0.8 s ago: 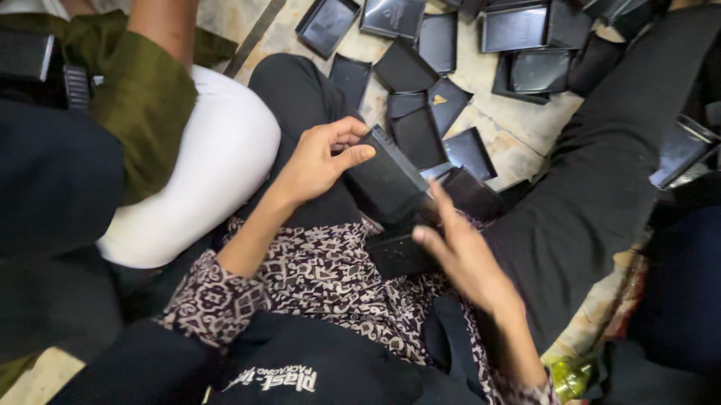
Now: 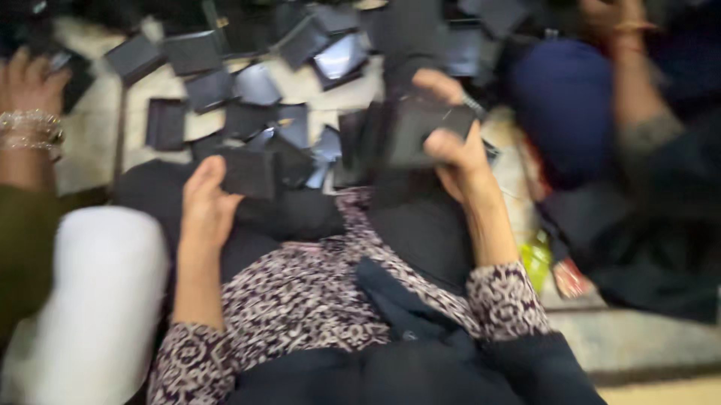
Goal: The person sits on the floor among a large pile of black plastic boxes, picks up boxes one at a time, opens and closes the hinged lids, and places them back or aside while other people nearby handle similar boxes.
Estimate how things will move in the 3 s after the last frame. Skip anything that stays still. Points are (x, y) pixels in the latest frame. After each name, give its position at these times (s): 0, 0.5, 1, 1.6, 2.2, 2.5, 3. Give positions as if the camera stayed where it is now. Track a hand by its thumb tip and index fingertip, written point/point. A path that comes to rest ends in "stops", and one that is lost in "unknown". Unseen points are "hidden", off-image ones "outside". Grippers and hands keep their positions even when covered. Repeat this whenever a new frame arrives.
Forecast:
black plastic hinged box: (246, 173) (247, 154) (493, 145) hidden hidden hidden hidden
open black plastic box: (248, 121) (248, 121) (248, 121) (248, 121) (259, 115) (272, 58) (269, 89)
left hand: (217, 163)/(224, 161) (215, 148)/(225, 143) (359, 165)/(372, 160) (333, 171)/(339, 169) (366, 180)/(372, 179) stops
right hand: (433, 146)/(423, 89) outside (515, 168)/(517, 133) (447, 132)/(430, 114) (306, 163)/(282, 145) (329, 60)/(317, 38) (320, 105)/(319, 76)

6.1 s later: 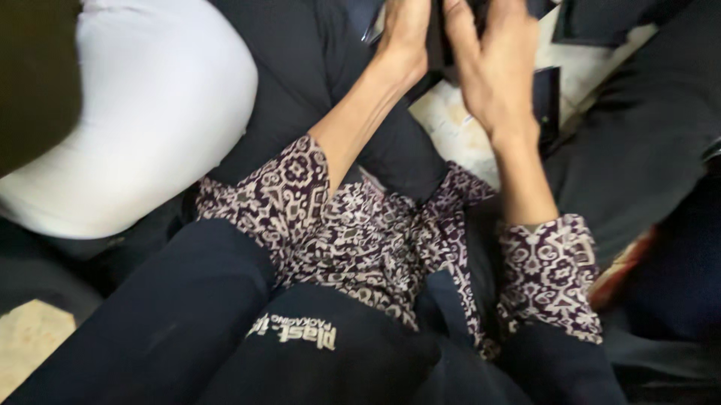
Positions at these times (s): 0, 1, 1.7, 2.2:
black plastic box with ribbed edge: (440, 34) outside outside outside
right hand: outside outside (424, 16)/outside outside

